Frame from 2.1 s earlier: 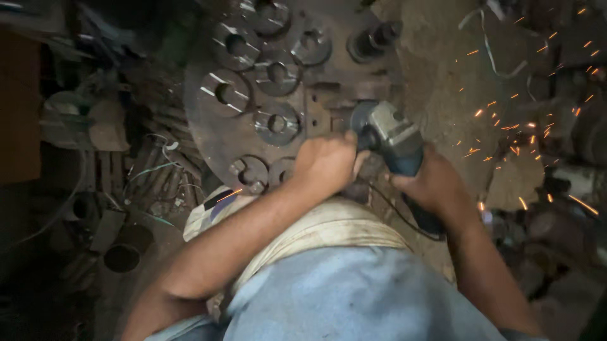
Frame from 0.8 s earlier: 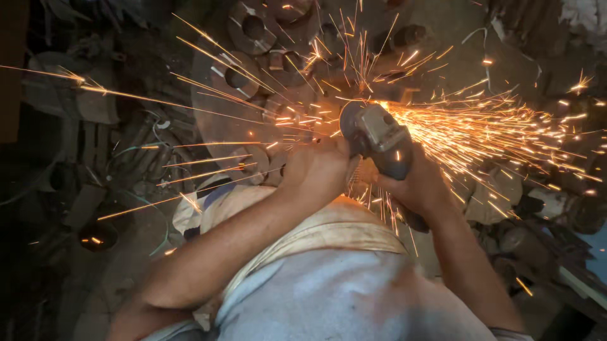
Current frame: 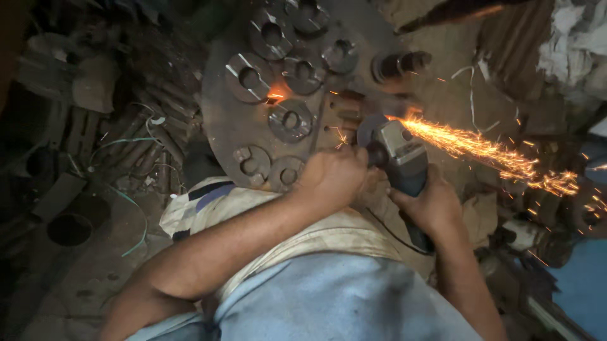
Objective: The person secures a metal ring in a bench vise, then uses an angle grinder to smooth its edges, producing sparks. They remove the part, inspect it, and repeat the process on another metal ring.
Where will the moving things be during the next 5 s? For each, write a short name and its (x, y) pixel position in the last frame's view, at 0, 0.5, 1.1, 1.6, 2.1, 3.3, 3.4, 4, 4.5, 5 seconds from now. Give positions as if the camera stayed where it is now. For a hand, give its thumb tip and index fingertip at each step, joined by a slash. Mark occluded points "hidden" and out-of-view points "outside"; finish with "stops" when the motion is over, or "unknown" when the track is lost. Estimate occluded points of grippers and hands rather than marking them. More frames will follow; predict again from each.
blue angle grinder: (406, 169) (402, 168) (405, 168) (407, 165) (410, 180) (401, 176) (394, 174) (400, 176) (408, 188) (397, 176)
left hand: (371, 174)/(354, 165) (369, 173)/(352, 165) (359, 171)/(357, 163) (372, 169)/(361, 161) (374, 179)/(362, 169) (353, 178)/(351, 167) (347, 184)/(343, 170) (352, 177)/(350, 171) (373, 184)/(361, 173) (363, 177)/(349, 166)
right hand: (390, 193)/(422, 171) (390, 194)/(414, 169) (388, 193)/(412, 169) (395, 187)/(411, 160) (394, 204)/(425, 182) (383, 199)/(408, 181) (377, 200)/(398, 171) (380, 200)/(404, 176) (392, 208)/(424, 182) (380, 197)/(403, 168)

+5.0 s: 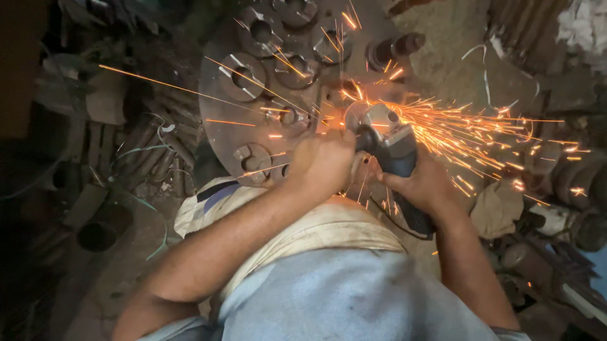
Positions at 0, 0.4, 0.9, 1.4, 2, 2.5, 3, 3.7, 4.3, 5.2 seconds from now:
blue angle grinder: (397, 154) (403, 157) (402, 155) (403, 151) (402, 153) (407, 154) (406, 152) (407, 159) (411, 170) (409, 160)
left hand: (361, 158)/(346, 147) (356, 166)/(350, 150) (359, 163)/(352, 158) (366, 156)/(352, 149) (369, 159)/(358, 153) (356, 158)/(353, 147) (363, 159)/(360, 151) (362, 156)/(364, 149) (374, 171)/(357, 159) (367, 160)/(360, 128)
right hand: (382, 178)/(404, 147) (388, 183)/(418, 153) (389, 182)/(413, 155) (390, 176)/(407, 153) (388, 178)/(413, 139) (396, 178)/(412, 152) (390, 175)/(407, 144) (389, 179)/(408, 149) (395, 194)/(423, 170) (388, 184)/(417, 158)

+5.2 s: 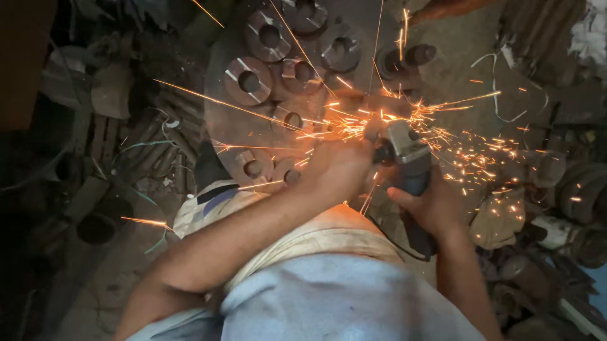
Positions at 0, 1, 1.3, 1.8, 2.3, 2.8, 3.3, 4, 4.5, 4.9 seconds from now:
blue angle grinder: (413, 171) (423, 176) (428, 175) (443, 185) (429, 177) (428, 173) (423, 178) (415, 182) (415, 178) (406, 173)
left hand: (371, 169)/(365, 137) (384, 171)/(377, 166) (389, 169)/(381, 165) (406, 180)/(390, 167) (391, 172)/(374, 162) (387, 173)/(374, 166) (382, 180)/(369, 171) (376, 180)/(361, 166) (378, 180)/(362, 162) (363, 179)/(344, 169)
right hand: (390, 193)/(421, 169) (408, 199)/(429, 179) (413, 198)/(436, 171) (423, 206)/(457, 187) (412, 202)/(432, 174) (415, 200)/(435, 177) (407, 206)/(434, 177) (398, 204)/(425, 186) (396, 207)/(422, 178) (387, 199)/(407, 157)

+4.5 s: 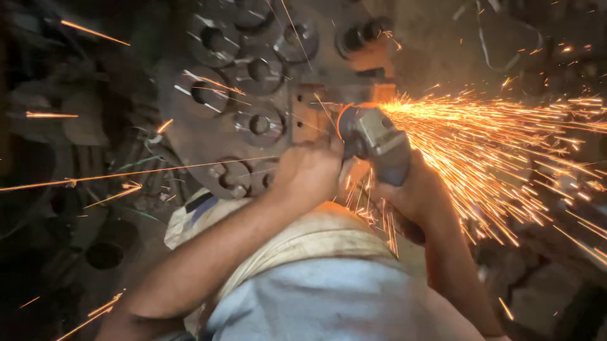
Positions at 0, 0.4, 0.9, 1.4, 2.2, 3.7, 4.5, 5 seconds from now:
blue angle grinder: (390, 157) (376, 157) (375, 154) (401, 206) (421, 276) outside outside (345, 2)
left hand: (352, 167)/(333, 152) (335, 169)/(315, 161) (336, 159)/(320, 133) (348, 189)/(333, 172) (338, 253)/(320, 240) (293, 299)/(279, 306) (316, 283)/(300, 290) (323, 272)/(306, 279)
right hand: (376, 190)/(400, 155) (363, 185)/(378, 137) (364, 175)/(384, 133) (401, 238)/(418, 202) (469, 291)/(438, 244) (432, 39)/outside (349, 18)/outside (357, 37)/outside

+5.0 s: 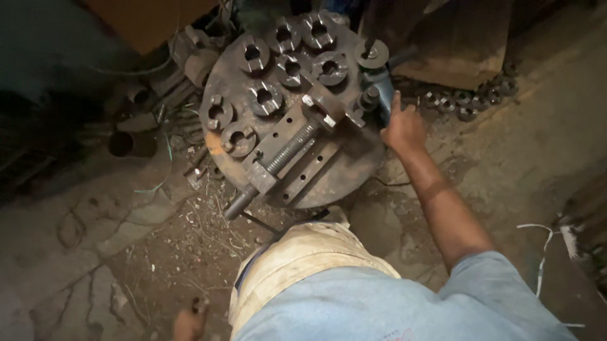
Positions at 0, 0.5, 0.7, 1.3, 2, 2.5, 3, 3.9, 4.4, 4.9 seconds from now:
blue angle grinder: (379, 87) (376, 75) (376, 78) (374, 77) (368, 87) stops
notched metal ring: (323, 104) (323, 104) (323, 104) (323, 104) (323, 104) (323, 104) (323, 104) (323, 104) (332, 105) (293, 188)
vise screw with handle: (273, 169) (273, 169) (273, 169) (273, 169) (273, 169) (275, 164) (263, 166) (232, 182) (242, 182) (242, 182)
left hand: (214, 292)/(198, 287) (211, 292)/(198, 288) (214, 289)/(199, 290) (216, 309)/(202, 304) (237, 227)/(212, 208) (267, 199)/(263, 187) (280, 201)/(281, 192) (246, 196)/(274, 210) (202, 252)/(217, 246) (268, 206)/(282, 193)
right hand: (384, 129)/(398, 87) (380, 111)/(394, 69) (376, 108)/(397, 72) (380, 113)/(397, 88) (335, 193)/(341, 184) (262, 247)/(271, 238) (301, 246)/(312, 262) (345, 98)/(367, 82) (338, 104)/(351, 95) (319, 176)/(313, 165)

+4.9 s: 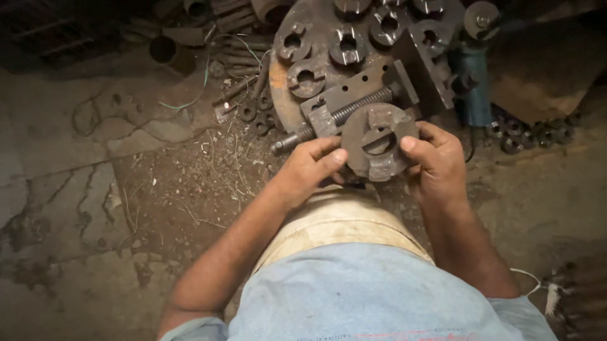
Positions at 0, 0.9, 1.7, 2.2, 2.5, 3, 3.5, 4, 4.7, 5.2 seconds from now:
notched metal ring: (379, 141) (334, 147) (324, 128) (323, 123) (324, 124) (324, 123) (314, 129) stops
stepped metal shaft: (459, 83) (459, 83) (459, 83) (467, 76) (489, 112) (415, 117) (329, 109) (328, 115) (326, 119) (325, 125)
left hand: (340, 152)/(350, 146) (315, 153)/(322, 163) (313, 152)/(294, 132) (325, 156)/(307, 102) (327, 154)/(306, 99) stops
right hand: (409, 139)/(400, 127) (351, 142)/(346, 152) (454, 114)/(463, 106) (451, 83)/(470, 60) (486, 96)/(518, 84) (416, 124)/(433, 105) (326, 108)/(346, 86) (319, 112)/(348, 101) (321, 117)/(351, 105) (319, 128)/(349, 112)

